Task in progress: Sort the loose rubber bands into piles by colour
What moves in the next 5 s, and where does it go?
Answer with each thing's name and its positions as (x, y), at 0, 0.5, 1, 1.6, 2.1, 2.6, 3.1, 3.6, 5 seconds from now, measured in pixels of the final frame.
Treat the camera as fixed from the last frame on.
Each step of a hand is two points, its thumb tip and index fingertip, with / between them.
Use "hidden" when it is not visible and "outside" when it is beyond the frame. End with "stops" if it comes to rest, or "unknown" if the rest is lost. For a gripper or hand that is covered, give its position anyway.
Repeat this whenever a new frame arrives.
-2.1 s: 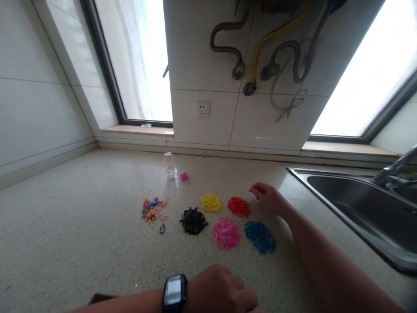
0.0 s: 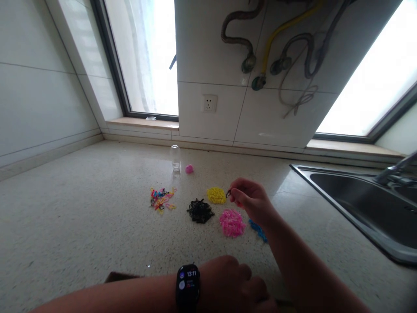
black rubber band: (228, 193) (225, 192) (224, 193) (216, 198) (214, 197) (215, 195) (215, 197) (236, 191) (222, 186)
right hand: (229, 190)/(230, 193) (227, 190)/(229, 194) (225, 191)/(227, 195) (218, 198)/(219, 199) (217, 197)/(218, 199) (217, 195)/(218, 197) (217, 195)/(218, 198) (234, 191)/(233, 194) (224, 192)/(223, 187)

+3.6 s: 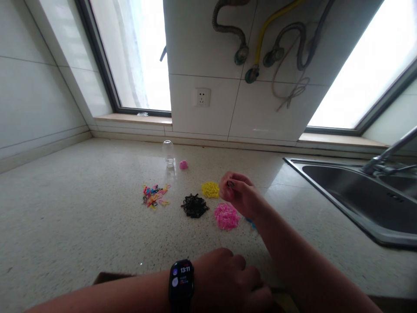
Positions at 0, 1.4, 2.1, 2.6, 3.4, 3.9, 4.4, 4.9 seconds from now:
black rubber band: (230, 183) (216, 179) (207, 185) (198, 194) (196, 195) hidden hidden hidden
right hand: (227, 183)/(226, 187) (217, 185)/(217, 180) (213, 188)/(210, 188) (201, 196)/(200, 197) (205, 195)/(197, 196) (204, 201)/(193, 194) (201, 201)/(192, 192) (194, 205)/(189, 197)

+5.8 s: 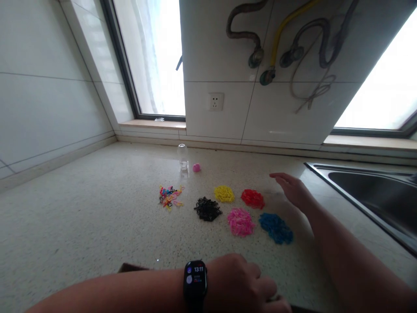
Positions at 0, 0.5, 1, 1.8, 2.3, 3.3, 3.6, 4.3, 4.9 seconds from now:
blue rubber band: hidden hidden hidden hidden hidden (184, 187) (216, 197) (255, 217) (268, 219)
left hand: (276, 310)/(279, 302) (259, 294)/(259, 281) (170, 187)/(169, 189) (167, 195)/(169, 194) (167, 190)/(166, 192) (181, 186)/(182, 188) (211, 197)/(213, 197) (251, 211)/(247, 225) (263, 219)/(259, 225)
right hand: (276, 176)/(269, 175) (268, 180)/(261, 180) (266, 181)/(261, 182) stops

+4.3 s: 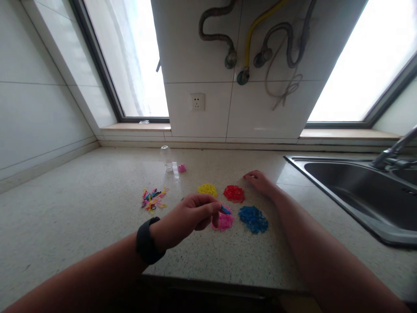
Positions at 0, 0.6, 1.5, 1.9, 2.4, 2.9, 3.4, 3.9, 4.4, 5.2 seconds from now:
blue rubber band: (225, 210) (236, 210) (245, 217) (252, 220) hidden hidden hidden hidden hidden hidden
left hand: (221, 205)/(218, 218) (230, 211)/(229, 217) (243, 221)/(240, 221) (250, 224)/(247, 222) (245, 225)/(243, 225) (243, 233)/(239, 233) (244, 237)/(241, 234) (254, 285)/(250, 281) (247, 302)/(235, 299) outside/(224, 311)
right hand: (246, 176)/(244, 177) (246, 177)/(244, 177) (246, 176)/(244, 177) (245, 176)/(244, 177) (245, 176)/(244, 178) (245, 177)/(244, 178) (246, 176)/(244, 178) (246, 177)/(244, 178) (246, 177)/(244, 178) (222, 165)/(218, 163)

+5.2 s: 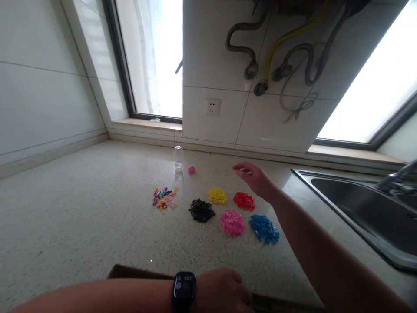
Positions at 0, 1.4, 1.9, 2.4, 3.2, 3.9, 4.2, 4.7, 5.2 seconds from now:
yellow rubber band: (176, 190) (175, 191) (181, 183) (191, 179) (250, 180) (250, 183) (251, 183) (249, 184) (243, 186)
right hand: (237, 172)/(233, 169) (178, 188)/(176, 189) (183, 184)/(182, 184) (192, 180)/(191, 180) (251, 183)/(251, 184) (252, 183)/(250, 187) (253, 183)/(250, 186) (252, 184)/(249, 188) (248, 188)/(246, 190)

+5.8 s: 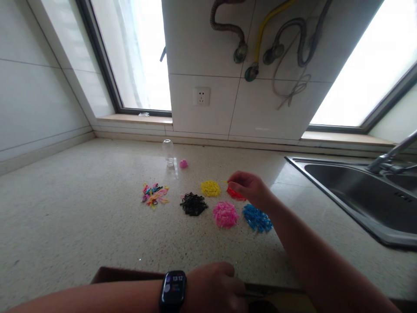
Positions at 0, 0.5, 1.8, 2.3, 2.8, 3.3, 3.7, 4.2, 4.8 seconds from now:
yellow rubber band: (228, 183) (214, 181) hidden hidden hidden hidden hidden hidden hidden
pink rubber band: hidden hidden hidden (181, 195) (183, 188) (186, 182) (201, 182) (212, 190) (213, 192)
left hand: outside outside/(227, 312) (212, 213)/(212, 214) (179, 195)/(180, 192) (181, 193)/(179, 193) (188, 181)/(184, 184) (204, 180)/(202, 185) (214, 190)/(211, 194) (214, 191)/(211, 196)
right hand: (228, 184)/(228, 185) (216, 179)/(216, 181) (243, 175)/(240, 180) stops

